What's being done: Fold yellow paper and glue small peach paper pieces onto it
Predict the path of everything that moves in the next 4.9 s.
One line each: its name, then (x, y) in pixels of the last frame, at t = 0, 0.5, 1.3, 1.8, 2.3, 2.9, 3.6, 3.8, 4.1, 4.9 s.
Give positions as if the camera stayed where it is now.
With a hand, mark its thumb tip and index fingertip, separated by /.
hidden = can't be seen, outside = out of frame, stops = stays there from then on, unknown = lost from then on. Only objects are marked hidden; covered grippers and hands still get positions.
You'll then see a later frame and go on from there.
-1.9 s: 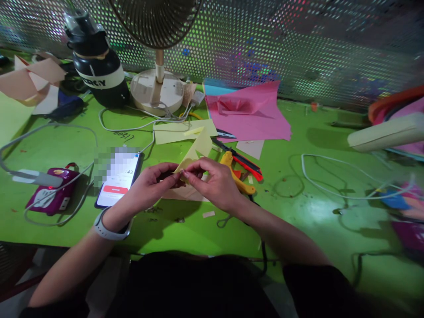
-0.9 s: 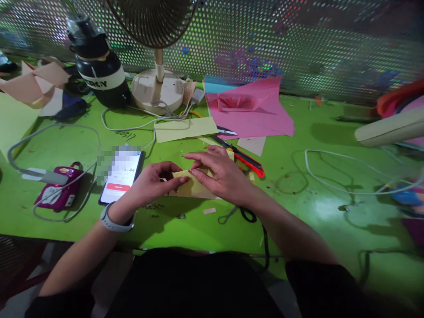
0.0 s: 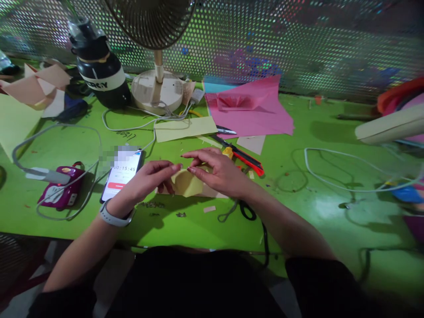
folded yellow paper: (187, 182) (188, 180) (179, 154) stops
yellow hot glue gun: (228, 154) (228, 154) (228, 154) (228, 154) (228, 154) (228, 154) (230, 168) (229, 167) (230, 167) (229, 193)
left hand: (183, 167)/(181, 178) (183, 171)/(176, 180) (166, 150)/(162, 155) (169, 154)/(164, 151) (171, 159)/(172, 156) (192, 182)/(195, 183) (191, 184)/(192, 187) (190, 184)/(191, 186) (190, 181)/(190, 183) (190, 180)/(190, 183)
right hand: (191, 168)/(180, 157) (191, 167)/(180, 146) (196, 172)/(192, 164) (193, 184)/(195, 169) (201, 177)/(197, 169) (204, 179)/(199, 176) (235, 180)/(233, 159) (238, 183)/(237, 161) (237, 179)/(235, 163) (225, 204)/(224, 200)

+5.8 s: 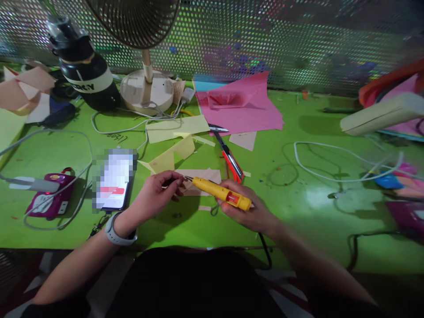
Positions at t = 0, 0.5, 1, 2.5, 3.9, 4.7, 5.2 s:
folded yellow paper: (170, 155) (170, 155) (170, 155) (170, 155) (170, 155) (161, 167) (162, 166)
yellow hot glue gun: (220, 192) (219, 193) (219, 194) (212, 181) stops
small peach paper piece: (184, 179) (184, 179) (184, 180) (186, 182) (181, 175) (164, 168) (165, 167)
left hand: (183, 182)/(186, 184) (183, 183)/(186, 184) (183, 184)/(186, 185) (184, 184)/(184, 186) (146, 160)/(146, 149) (156, 169)/(161, 160) (156, 171)/(162, 160)
right hand: (219, 204)/(220, 200) (220, 206)/(221, 202) (220, 205)/(223, 202) (202, 184)/(191, 181) (181, 176)/(179, 176) (164, 170)/(163, 171) (166, 168)/(164, 170)

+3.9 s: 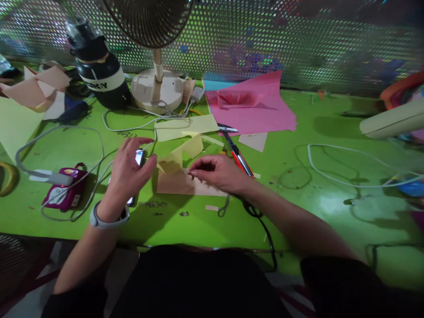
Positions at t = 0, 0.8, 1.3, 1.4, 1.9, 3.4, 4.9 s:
folded yellow paper: (179, 155) (170, 164) (170, 164) (170, 164) (171, 164) (178, 159) (186, 153)
small peach paper piece: (189, 173) (172, 166) (173, 165) (173, 165) (173, 165) hidden hidden
left hand: (156, 157)/(155, 146) (165, 167)/(169, 158) (165, 168)/(170, 158) (165, 168)/(170, 157) (164, 169)/(170, 154) (169, 168)/(171, 156) (168, 156)/(171, 151)
right hand: (189, 175)/(188, 174) (172, 168)/(171, 169) (174, 166)/(171, 168) (174, 166)/(171, 167) (174, 166)/(172, 168) (184, 163)/(183, 163) (237, 167)/(230, 163)

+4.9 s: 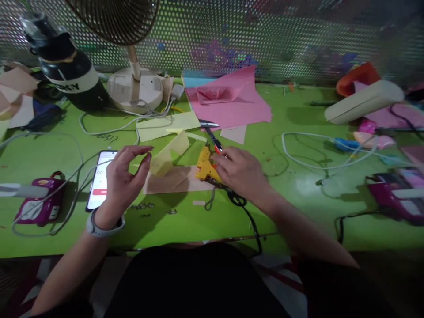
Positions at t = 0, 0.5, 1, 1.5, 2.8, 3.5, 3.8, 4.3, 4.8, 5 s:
yellow hot glue gun: (207, 169) (207, 169) (207, 169) (207, 169) (208, 167) (219, 166) (216, 187) (211, 190) stops
left hand: (149, 158)/(151, 152) (151, 159)/(153, 152) (150, 160)/(153, 154) (152, 161)/(155, 154) (172, 173)/(173, 176) (173, 175)/(175, 177) (173, 175)/(175, 178) (175, 178)/(179, 180) stops
right hand: (218, 162)/(212, 158) (217, 146)/(209, 145) (186, 169)/(181, 169) (193, 164)/(182, 165) (215, 181)/(211, 165) (219, 182)/(216, 173) (206, 201)/(212, 194) (202, 201)/(209, 195) (202, 201)/(211, 197) (202, 202)/(212, 198)

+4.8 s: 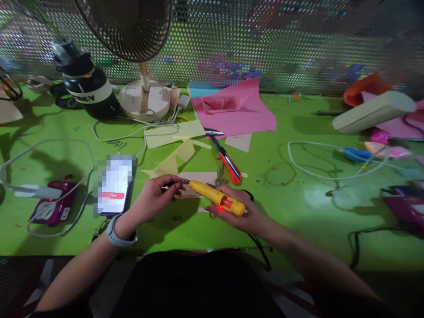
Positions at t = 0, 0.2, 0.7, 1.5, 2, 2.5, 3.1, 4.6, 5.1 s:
yellow hot glue gun: (216, 197) (217, 197) (215, 197) (215, 196) (216, 196) (216, 196) (218, 194) (211, 172) (211, 172)
small peach paper piece: (183, 181) (183, 182) (183, 181) (185, 182) (185, 180) (185, 181) (185, 183) (192, 191) (193, 191)
left hand: (182, 185)/(186, 186) (181, 185)/(185, 186) (181, 186)/(185, 186) (182, 186)/(186, 185) (182, 185)/(186, 185) (182, 186)/(185, 186) (180, 186)/(185, 186) (187, 194)/(189, 196) (189, 196)/(189, 199)
right hand: (207, 208)/(216, 204) (208, 208)/(218, 205) (206, 209)/(218, 205) (207, 209)/(220, 205) (208, 209)/(221, 206) (208, 210)/(219, 205) (210, 205)/(220, 202) (204, 195)/(201, 193) (202, 195)/(201, 193)

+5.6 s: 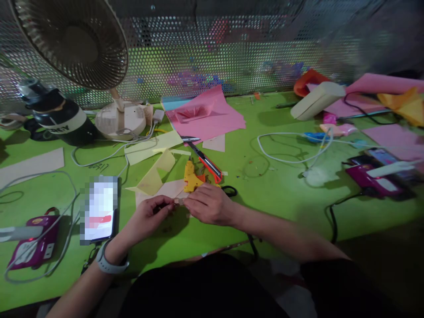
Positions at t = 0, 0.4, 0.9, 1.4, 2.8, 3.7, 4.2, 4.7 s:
small peach paper piece: (178, 201) (178, 201) (177, 201) (178, 200) (181, 201) (180, 206) (166, 203) hidden
left hand: (174, 206)/(175, 210) (174, 206)/(175, 209) (174, 207)/(175, 210) (174, 207)/(176, 209) (175, 206)/(176, 206) (180, 212)/(180, 217) (165, 203)/(167, 205) (138, 183)/(131, 172)

